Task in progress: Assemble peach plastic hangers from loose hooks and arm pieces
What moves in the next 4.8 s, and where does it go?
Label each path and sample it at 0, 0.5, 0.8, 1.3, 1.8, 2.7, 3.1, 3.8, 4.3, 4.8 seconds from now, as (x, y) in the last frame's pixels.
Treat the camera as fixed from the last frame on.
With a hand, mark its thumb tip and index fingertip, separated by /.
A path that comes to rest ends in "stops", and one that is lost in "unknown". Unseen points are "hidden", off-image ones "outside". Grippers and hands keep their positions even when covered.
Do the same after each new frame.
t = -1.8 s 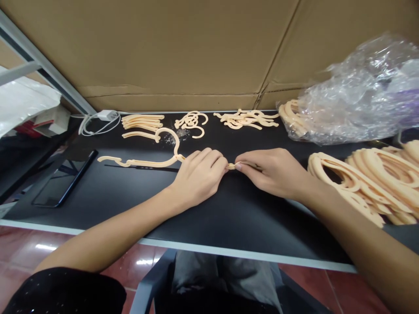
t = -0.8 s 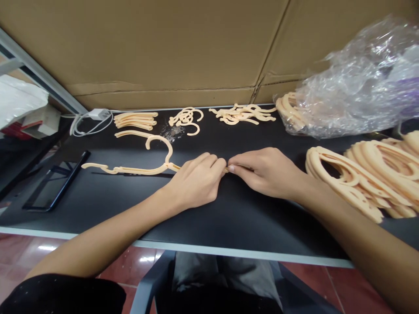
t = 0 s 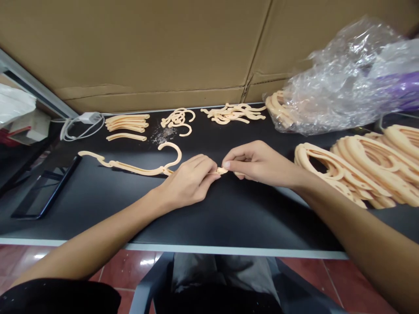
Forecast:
peach folding hanger: (164, 171) (162, 170) (160, 169) (160, 169) (161, 170) (161, 167) (161, 166) (161, 179) (174, 172) (176, 171)
small peach hanger end piece: (224, 170) (233, 152) (222, 161) (227, 169) (226, 171) (224, 172) (232, 166) (232, 160) (239, 159) (240, 159)
left hand: (218, 174)/(212, 179) (216, 171)/(211, 177) (215, 170)/(210, 176) (216, 172)/(211, 178) (216, 173)/(211, 180) (216, 174)/(209, 180) (216, 172)/(217, 169) (214, 170)/(212, 164) (147, 189)/(142, 180) (135, 183)/(124, 175)
right hand: (223, 167)/(225, 174) (225, 159)/(227, 161) (226, 163)/(227, 169) (226, 169)/(233, 178) (226, 170)/(236, 179) (228, 171)/(236, 179) (227, 169)/(226, 169) (231, 169)/(224, 173) (240, 162)/(234, 164) (242, 161)/(237, 163)

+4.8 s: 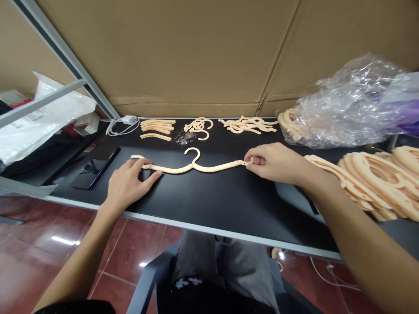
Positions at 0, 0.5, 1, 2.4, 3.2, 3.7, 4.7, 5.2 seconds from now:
peach folding hanger: (193, 166) (193, 160) (193, 158) (187, 166) (189, 174) (190, 178) (216, 168) (229, 154)
small peach hanger end piece: (249, 162) (250, 162) (248, 162) (237, 160) (232, 168) (227, 169) hidden hidden
left hand: (160, 171)/(151, 165) (159, 171)/(146, 172) (161, 174)/(152, 173) (155, 177)/(154, 177) (156, 177)/(164, 174) (162, 177)/(167, 171) (211, 179)/(223, 153) (201, 149)/(202, 145)
right hand: (251, 164)/(246, 166) (247, 166)/(248, 167) (235, 170)/(248, 166) (229, 173)/(238, 169) (231, 173)/(216, 175) (229, 175)/(216, 180) (226, 180)/(219, 154) (245, 168)/(247, 151)

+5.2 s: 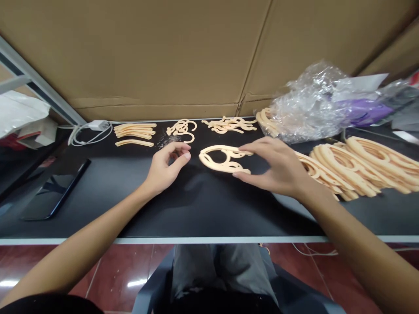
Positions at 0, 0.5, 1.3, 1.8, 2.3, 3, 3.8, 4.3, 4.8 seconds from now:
peach folding hanger: (224, 160) (316, 167) (312, 172) (302, 172) stops
peach hanger hook: (189, 137) (189, 137) (189, 137) (189, 137) (189, 137) (189, 139) (191, 178) (132, 111) (142, 118)
curved peach hanger arm: (134, 142) (134, 142) (134, 142) (134, 142) (134, 142) (137, 144) (137, 143) (141, 146) (147, 151)
left hand: (190, 155)/(190, 150) (194, 160)/(194, 156) (196, 165)/(197, 160) (196, 167)/(198, 160) (194, 166)/(196, 160) (147, 152)/(156, 145) (191, 169)/(191, 171) (140, 122)/(142, 127) (153, 135)/(150, 130)
right hand: (238, 170)/(237, 153) (324, 181)/(349, 171) (319, 194)/(344, 180) (314, 196)/(341, 179) (267, 167)/(278, 149) (191, 157)/(190, 143) (196, 151)/(186, 153) (162, 150)/(156, 141) (168, 158)/(170, 155)

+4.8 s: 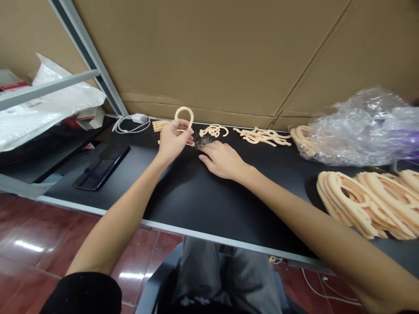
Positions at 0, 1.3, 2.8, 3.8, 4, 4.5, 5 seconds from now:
peach hanger hook: (185, 115) (215, 140) (222, 147) (220, 153) (220, 153) (224, 155) (222, 155)
curved peach hanger arm: (191, 145) (237, 176) (247, 162) stops
left hand: (192, 132)/(190, 127) (217, 158)/(214, 150) (224, 161)/(223, 161) (223, 163)/(227, 164) stops
right hand: (201, 155)/(200, 154) (232, 170)/(218, 171) (236, 165)/(228, 170) (235, 166)/(228, 169) (236, 166)/(227, 171) (238, 165)/(237, 172) (239, 166)/(239, 175)

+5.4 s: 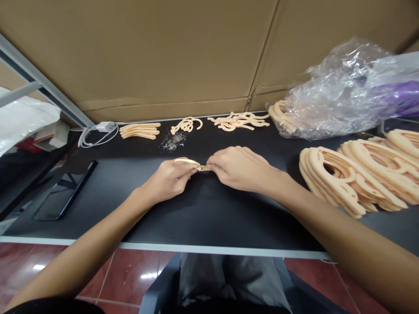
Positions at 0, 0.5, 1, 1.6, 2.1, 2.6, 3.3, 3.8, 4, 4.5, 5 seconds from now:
peach hanger hook: (188, 161) (193, 155) (187, 152) (189, 155) (194, 158) (197, 152) (179, 129) (186, 127) (146, 131) (143, 136) (152, 139)
curved peach hanger arm: (209, 168) (212, 166) (208, 164) (208, 164) (210, 168) (210, 168) (205, 156) (190, 159) (120, 133) (113, 162) (116, 161)
bunch of peach hanger arms: (139, 131) (139, 131) (139, 131) (139, 131) (139, 131) (139, 131) (139, 131) (139, 131) (139, 131) (131, 133) (131, 138)
left hand: (195, 170)/(201, 174) (196, 166)/(199, 166) (196, 164)/(199, 162) (192, 164)/(200, 165) (192, 169)/(201, 173) (198, 168)/(199, 176) (189, 150)/(191, 151) (183, 148)/(190, 155) (151, 122)/(156, 131) (148, 135)/(150, 135) (154, 138)/(156, 139)
right hand: (213, 165)/(215, 173) (215, 163)/(218, 171) (210, 162)/(205, 168) (208, 162)/(211, 174) (214, 166)/(211, 173) (210, 165)/(210, 173) (206, 160)/(202, 159) (198, 164)/(190, 159) (197, 158)/(191, 142) (142, 135)/(140, 124) (143, 139)/(142, 140)

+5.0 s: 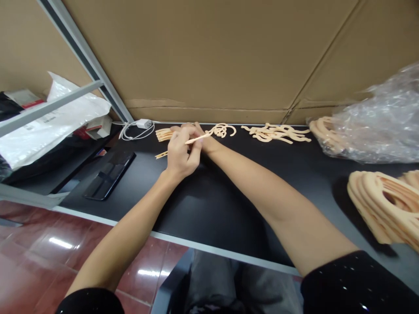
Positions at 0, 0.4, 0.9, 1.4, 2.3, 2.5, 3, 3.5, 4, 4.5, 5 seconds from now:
peach hanger hook: (198, 139) (192, 137) (201, 136) (219, 145) (238, 154) (242, 155) (247, 154) (251, 167) (253, 175) (253, 173) (257, 177)
curved peach hanger arm: (164, 154) (163, 155) (168, 156) (191, 161) (217, 167) (218, 168) (223, 173) (233, 176) (239, 179) (238, 181) (244, 187)
bunch of peach hanger arms: (166, 134) (184, 149) (191, 157) stops
curved peach hanger arm: hidden hidden (207, 160) (251, 174) (252, 176) (250, 175) (257, 174) (262, 180) (264, 184) (264, 185) (264, 192)
left hand: (201, 138)/(200, 139) (199, 136)/(197, 137) (206, 138)/(204, 139) (226, 156)/(221, 158) (238, 173)/(236, 174) (238, 172)/(235, 174) (239, 173)/(239, 175) (246, 178)/(248, 180) (248, 182)/(254, 185) (247, 183)/(252, 187) (250, 191)/(261, 196)
right hand: (179, 137)/(176, 138) (194, 160)/(192, 156) (202, 174)/(200, 169) (259, 174)/(258, 175) (252, 175)/(245, 176) (253, 173)/(246, 176) (261, 174)/(248, 174) (261, 181)/(252, 186) (260, 183)/(271, 198) (262, 183)/(281, 199) (264, 189)/(282, 203)

